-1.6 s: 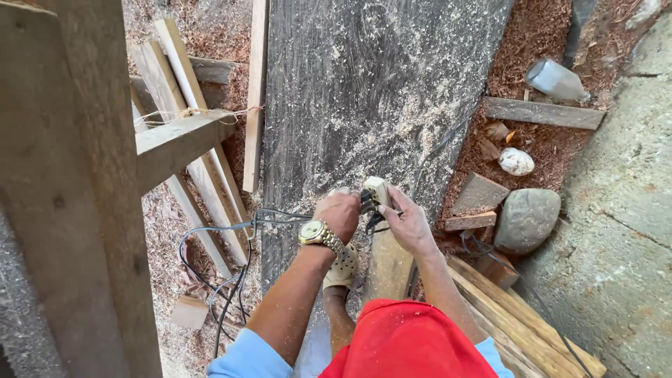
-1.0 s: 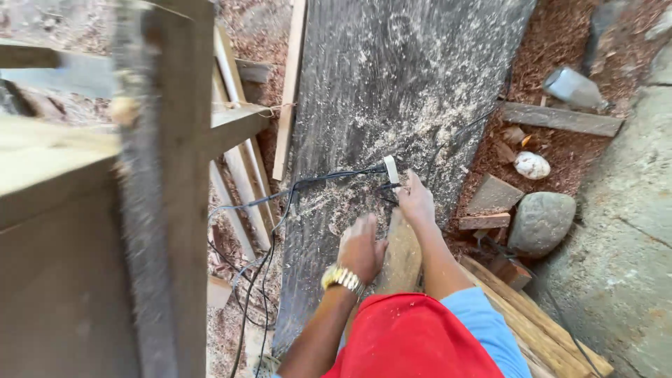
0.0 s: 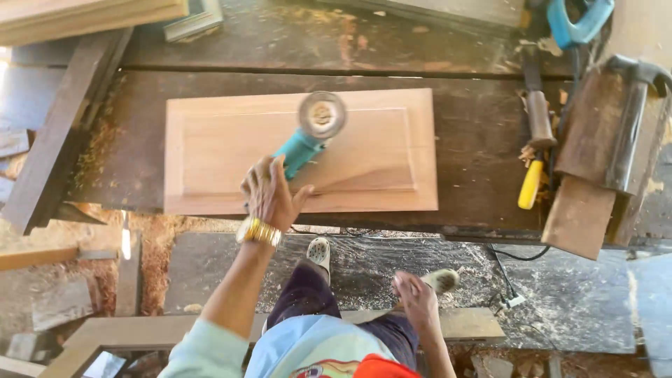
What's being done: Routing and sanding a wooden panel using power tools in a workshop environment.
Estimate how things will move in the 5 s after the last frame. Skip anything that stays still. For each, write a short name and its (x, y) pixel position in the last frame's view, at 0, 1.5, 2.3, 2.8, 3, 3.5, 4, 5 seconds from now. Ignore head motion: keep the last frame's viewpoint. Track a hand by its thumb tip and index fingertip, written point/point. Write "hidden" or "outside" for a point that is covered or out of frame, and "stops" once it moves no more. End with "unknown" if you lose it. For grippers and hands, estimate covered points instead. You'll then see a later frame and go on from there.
teal angle grinder with sanding disc: (302, 145) (267, 130) (236, 133) (261, 122) (259, 122) (239, 151) (254, 161) (262, 171)
left hand: (311, 184)/(290, 159) (292, 183)/(269, 152) (260, 179)/(245, 150) (279, 171)/(267, 142) (280, 172)/(267, 142) (267, 192)/(255, 170) (281, 205)/(267, 180) (287, 217)/(272, 187)
right hand: (400, 281)/(398, 274) (246, 143)/(263, 133) (213, 148)/(246, 131) (239, 138)/(269, 123) (236, 138)/(266, 122) (215, 167)/(247, 146) (229, 177)/(260, 156) (242, 189)/(273, 166)

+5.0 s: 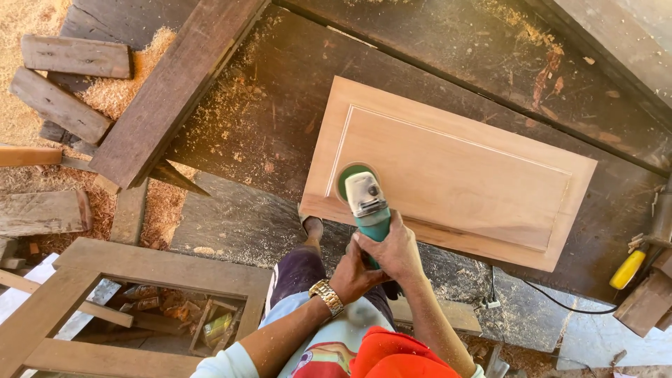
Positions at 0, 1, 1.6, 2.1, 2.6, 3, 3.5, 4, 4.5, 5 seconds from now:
teal angle grinder with sanding disc: (372, 218) (367, 235) (421, 242) (473, 251) (504, 262) (490, 251) (448, 231) (404, 219) (399, 209) (449, 218)
left hand: (393, 273)/(370, 232) (383, 290)/(367, 252) (434, 295)/(418, 258) (479, 303)/(461, 265) (512, 314)/(492, 269) (497, 302)/(477, 260) (458, 283)/(441, 248) (422, 270)/(406, 238) (417, 259)/(400, 227) (462, 270)/(444, 235)
right hand: (356, 235)/(382, 216) (353, 253)/(378, 235) (409, 254)/(430, 245) (462, 261)/(480, 254) (491, 269)/(506, 264) (478, 258)/(491, 253) (437, 242)/(456, 233) (398, 234)/(418, 218) (395, 227)/(413, 208) (442, 231)/(459, 220)

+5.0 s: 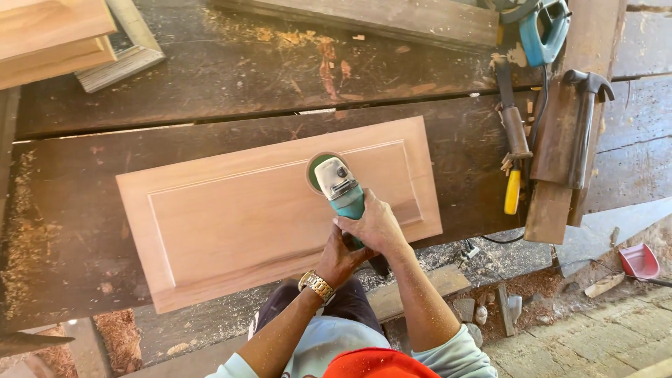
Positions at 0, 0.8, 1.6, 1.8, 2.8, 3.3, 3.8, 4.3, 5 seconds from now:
teal angle grinder with sanding disc: (346, 201) (408, 188) (393, 185) (362, 194) (390, 188) (309, 216) (348, 222) (409, 211) (482, 236)
light wooden raised panel: (286, 212) (286, 212) (286, 212) (286, 212) (286, 212) (286, 212) (286, 212) (286, 212) (242, 197)
left hand: (376, 249)/(353, 217) (426, 237)/(403, 202) (416, 234)/(393, 204) (395, 238)/(372, 211) (415, 234)/(395, 205) (351, 257)/(326, 231) (380, 266)/(360, 238) (426, 260)/(407, 229) (160, 275)/(139, 290)
right hand: (337, 220)/(358, 198) (395, 202)/(414, 189) (383, 201)/(401, 183) (358, 210)/(377, 187) (380, 203)/(399, 186) (306, 239)/(326, 211) (341, 244)/(360, 219) (397, 227)/(415, 211) (467, 241)/(478, 234)

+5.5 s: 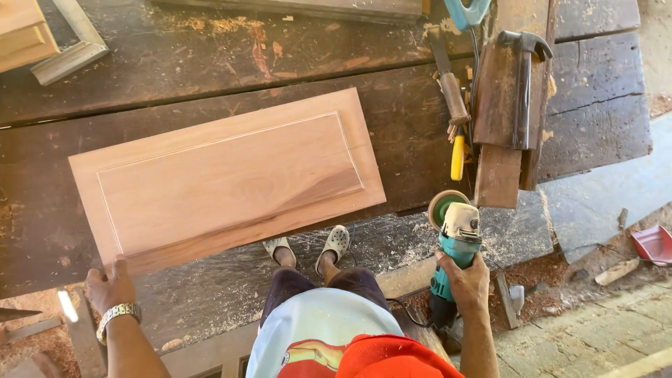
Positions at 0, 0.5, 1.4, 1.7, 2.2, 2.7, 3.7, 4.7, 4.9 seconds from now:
teal angle grinder with sanding disc: (457, 250) (453, 253) (464, 264) (453, 268) (408, 269) (353, 239) (227, 207) (307, 189) (336, 176)
light wooden raised panel: (230, 184) (229, 199) (222, 159) (174, 94) (180, 155) (296, 160) stops
left hand: (121, 259)/(111, 275) (215, 299)/(172, 274) (121, 195)/(128, 164) (135, 87)/(95, 79) (163, 110)/(154, 119) (170, 122)/(179, 131) (270, 257)/(254, 222) (341, 239)/(319, 206) (369, 226)/(345, 194)
right hand: (440, 256)/(452, 250) (437, 259)/(449, 252) (449, 268)/(456, 263) (437, 273)/(444, 267) (391, 276)/(405, 269) (333, 254)/(355, 241) (211, 231)/(240, 206) (293, 208)/(317, 186) (324, 192)/(346, 175)

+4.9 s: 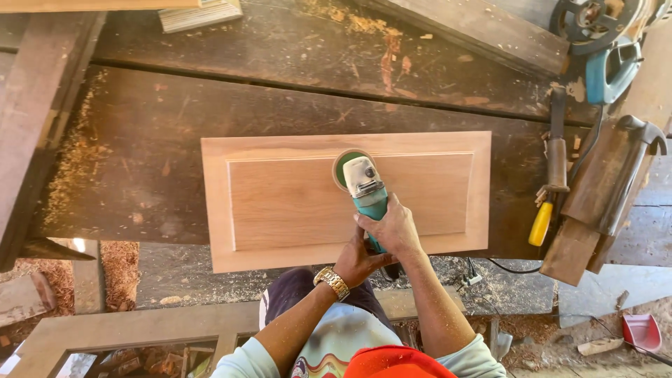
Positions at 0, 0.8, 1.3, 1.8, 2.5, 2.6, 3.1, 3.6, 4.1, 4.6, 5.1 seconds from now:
teal angle grinder with sanding disc: (370, 202) (462, 193) (452, 192) (366, 189) (282, 199) (275, 206) (270, 229) (275, 238) (267, 252) (343, 254) (417, 260)
left hand: (395, 258)/(372, 220) (474, 245)/(448, 206) (461, 249)/(437, 207) (390, 245)/(367, 206) (316, 254)/(299, 221) (310, 261)/(294, 228) (298, 286)/(289, 249) (298, 300)/(281, 255) (295, 311)/(283, 272) (363, 311)/(347, 275) (434, 317)/(415, 276)
right hand: (357, 217)/(379, 202) (448, 200)/(465, 193) (437, 199)/(455, 192) (351, 202)/(373, 188) (268, 219)/(295, 197) (259, 226)/(287, 204) (250, 250)/(278, 225) (254, 256)/(284, 235) (253, 273)/(281, 251) (331, 273)/(355, 254) (405, 273)/(426, 259)

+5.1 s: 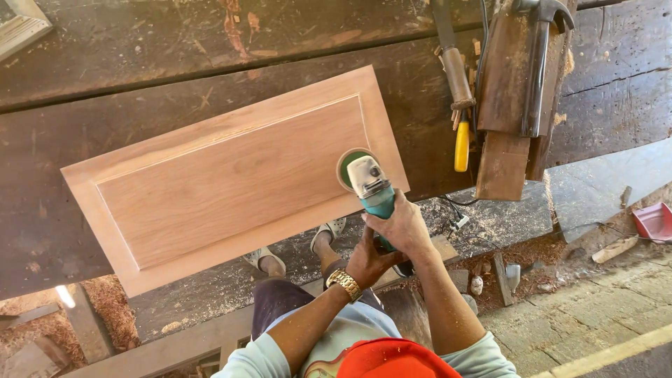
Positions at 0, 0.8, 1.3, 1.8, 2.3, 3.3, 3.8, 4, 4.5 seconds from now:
teal angle grinder with sanding disc: (377, 201) (371, 181) (384, 180) (485, 202) (467, 233) (470, 162) (493, 178) (488, 193) (299, 247)
light wooden raised panel: (239, 181) (239, 181) (239, 181) (239, 181) (273, 144) (211, 192) (257, 105) (271, 93) (271, 93)
left hand: (405, 255)/(381, 218) (406, 239)/(379, 205) (404, 234)/(384, 203) (228, 211)/(180, 185) (155, 125)/(130, 108) (143, 303)/(158, 318) (333, 203)/(342, 203) (396, 208)/(405, 198) (318, 303)/(300, 254)
right hand: (364, 217)/(388, 197) (362, 199)/(384, 179) (373, 198)/(393, 180) (467, 208)/(483, 200) (454, 230)/(459, 224) (461, 162)/(461, 155) (479, 179)/(484, 160) (468, 200)/(477, 183) (281, 263)/(298, 239)

